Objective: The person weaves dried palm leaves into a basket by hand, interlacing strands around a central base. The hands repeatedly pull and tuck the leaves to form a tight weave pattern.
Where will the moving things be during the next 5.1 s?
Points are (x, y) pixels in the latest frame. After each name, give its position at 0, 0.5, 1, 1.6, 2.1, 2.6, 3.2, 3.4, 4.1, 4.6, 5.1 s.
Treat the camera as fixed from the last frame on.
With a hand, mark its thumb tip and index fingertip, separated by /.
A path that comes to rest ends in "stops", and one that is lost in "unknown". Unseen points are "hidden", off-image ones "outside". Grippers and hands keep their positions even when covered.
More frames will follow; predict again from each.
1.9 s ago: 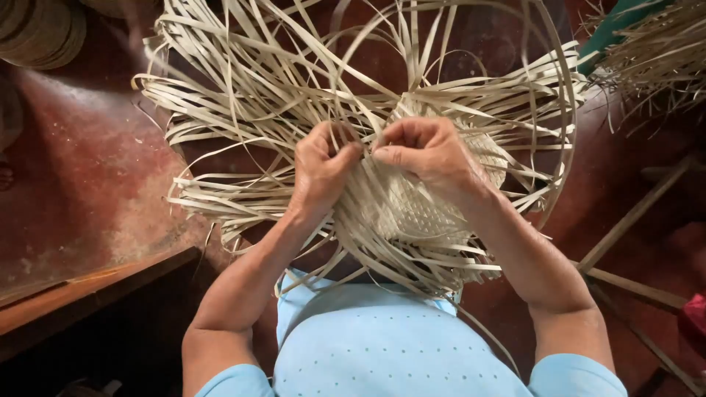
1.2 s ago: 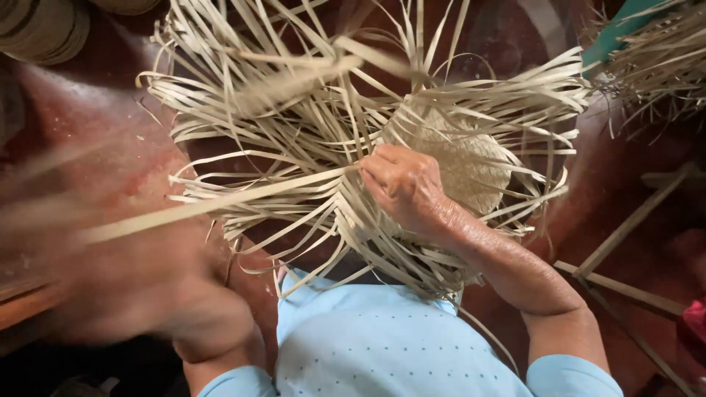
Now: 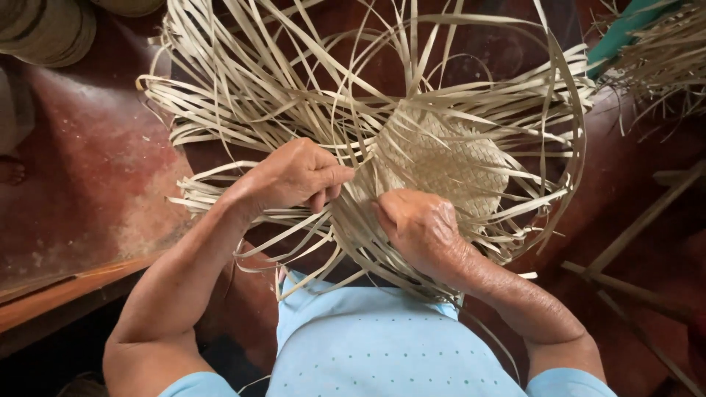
partly woven palm leaf basket: (425, 171) (424, 173) (427, 173) (416, 184) (417, 186) (417, 177) (418, 173) (418, 177) (420, 182) (422, 179) (421, 174)
left hand: (355, 172)/(340, 201) (348, 172)/(345, 195) (342, 182)/(341, 180) (341, 183)/(352, 174) (344, 179)/(344, 184) (350, 173)/(351, 182) (350, 166)/(352, 173) (352, 171)/(351, 177) (354, 169)/(347, 177) (358, 165)/(345, 179) (360, 161)/(344, 182)
right hand: (377, 209)/(393, 219) (378, 205)/(395, 222) (382, 205)/(397, 218) (343, 161)/(341, 160) (342, 146)/(339, 154) (367, 183)/(359, 186) (378, 198)/(370, 202) (377, 165)/(358, 167) (361, 156)/(358, 150) (385, 188)/(382, 188) (378, 188)/(377, 186)

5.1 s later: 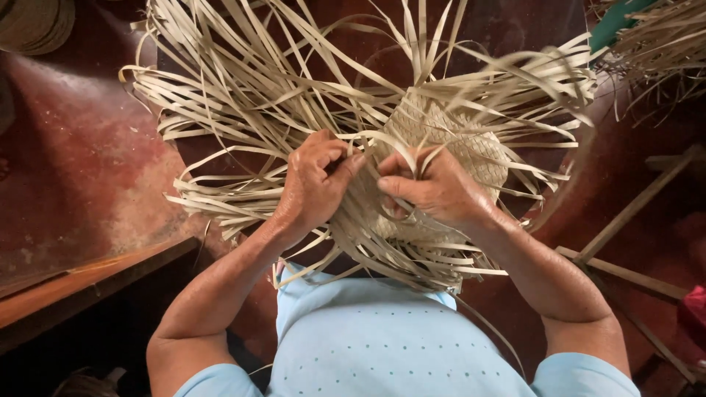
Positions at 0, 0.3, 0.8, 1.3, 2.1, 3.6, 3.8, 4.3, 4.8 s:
left hand: (359, 156)/(343, 178) (356, 157)/(353, 170) (363, 162)/(361, 167) (361, 150)/(349, 172) (375, 155)/(370, 166) (380, 152)/(385, 153) (380, 154)/(368, 170) (381, 151)/(376, 150) (385, 152)/(382, 141)
right hand: (379, 184)/(378, 181) (391, 168)/(377, 162) (388, 137)/(376, 123) (384, 185)/(392, 189) (385, 178)/(390, 182) (389, 264)/(378, 252) (383, 211)/(396, 169) (383, 213)/(392, 172) (383, 207)/(409, 156)

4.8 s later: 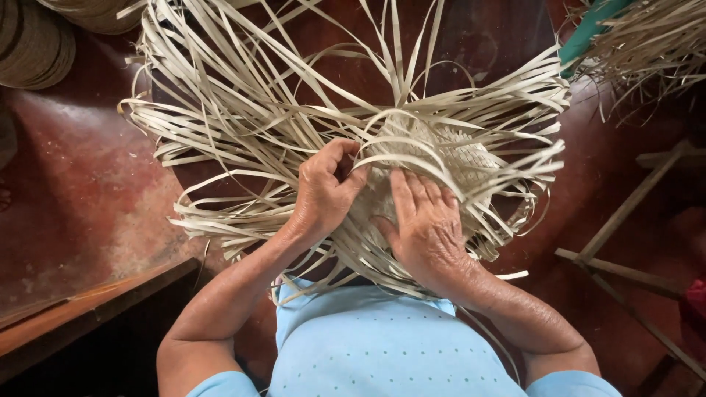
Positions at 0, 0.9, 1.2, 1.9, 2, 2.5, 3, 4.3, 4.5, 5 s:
partly woven palm leaf basket: (417, 179) (420, 178) (416, 176) (420, 208) (418, 217) (440, 177) (439, 171) (440, 178) stops
left hand: (372, 167)/(367, 157) (269, 90)/(203, 54) (276, 224)/(283, 242) (288, 234)/(333, 210) (277, 188)/(310, 169) (286, 68)/(277, 82) (349, 176)/(344, 174) (380, 166)/(371, 181) (382, 166)/(371, 186) (381, 164)/(367, 190)
right hand: (374, 218)/(394, 169) (379, 250)/(395, 202) (366, 281)/(385, 204) (393, 295)/(381, 266) (387, 308)/(370, 285) (401, 242)/(382, 223) (397, 245)/(382, 209) (398, 164)/(400, 166) (405, 155)/(407, 151) (410, 213)/(413, 221)

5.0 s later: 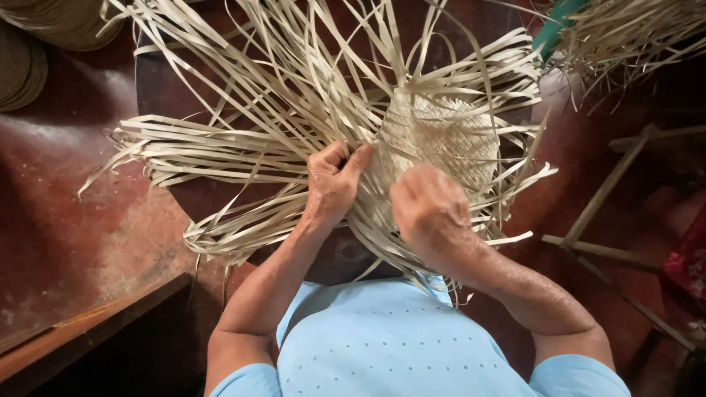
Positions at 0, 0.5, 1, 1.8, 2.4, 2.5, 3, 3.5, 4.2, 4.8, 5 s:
left hand: (370, 147)/(359, 173) (385, 158)/(372, 169) (386, 145)/(373, 143) (377, 150)/(368, 148) (359, 103)/(362, 138) (343, 109)/(349, 139) (371, 172)/(368, 145) outside (343, 156)/(333, 166) (353, 170)/(348, 175) (354, 172)/(349, 177)
right hand: (402, 196)/(405, 203) (414, 169)/(414, 173) (385, 158)/(374, 140) (378, 147)/(371, 139) (375, 159)/(373, 154) (376, 158)/(375, 152) (372, 153)/(373, 148) (378, 150)/(373, 148) (386, 192)/(389, 173) (384, 189)/(383, 173) (364, 163)/(351, 157)

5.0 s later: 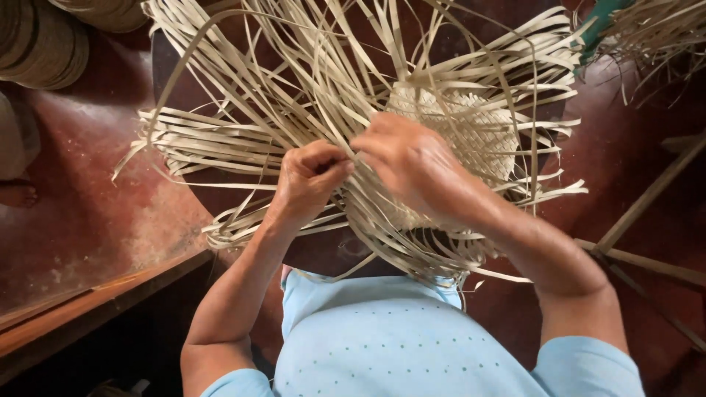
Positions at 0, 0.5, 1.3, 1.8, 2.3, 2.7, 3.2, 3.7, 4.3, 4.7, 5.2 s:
left hand: (357, 167)/(351, 173) (347, 156)/(352, 154) (358, 151)/(359, 162) (362, 149)/(364, 161) (358, 151)/(359, 156) (366, 156)/(358, 165) (362, 152)/(359, 158) (364, 154)/(366, 156) (367, 145)/(362, 163) stops
right hand: (367, 159)/(354, 152) (352, 145)/(353, 148) (357, 163)/(361, 174) (385, 178)/(389, 175) (387, 187)/(382, 196) (380, 143)/(356, 137) (362, 136)/(349, 121) (366, 144)/(365, 131) (392, 161)/(380, 156) (385, 163)/(390, 172) (386, 176)/(384, 177)

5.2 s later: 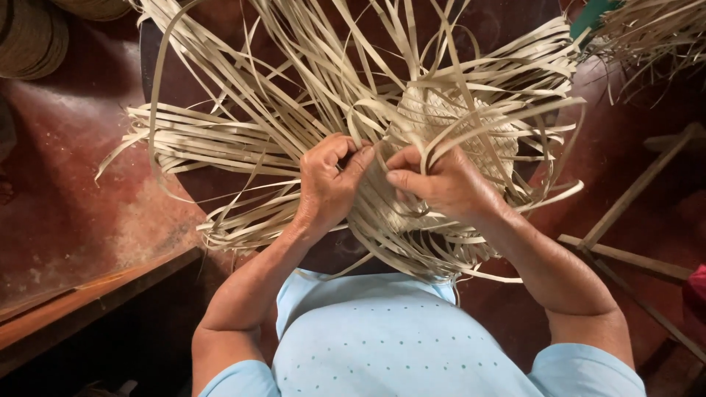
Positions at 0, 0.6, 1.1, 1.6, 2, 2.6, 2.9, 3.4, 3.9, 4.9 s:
left hand: (372, 147)/(360, 168) (371, 150)/(370, 152) (369, 149)/(353, 171) (371, 140)/(370, 156) (378, 143)/(375, 148) (375, 155)/(370, 160) (373, 146)/(367, 160) (379, 142)/(374, 150) (382, 144)/(379, 138) (349, 132)/(351, 134)
right hand: (387, 178)/(385, 179) (396, 129)/(376, 106) (382, 144)/(381, 137) (405, 165)/(402, 165) (393, 168)/(402, 173) (392, 142)/(382, 131) (404, 155)/(413, 148) (396, 194)/(417, 160) (404, 200)/(401, 205) (395, 190)/(405, 201)

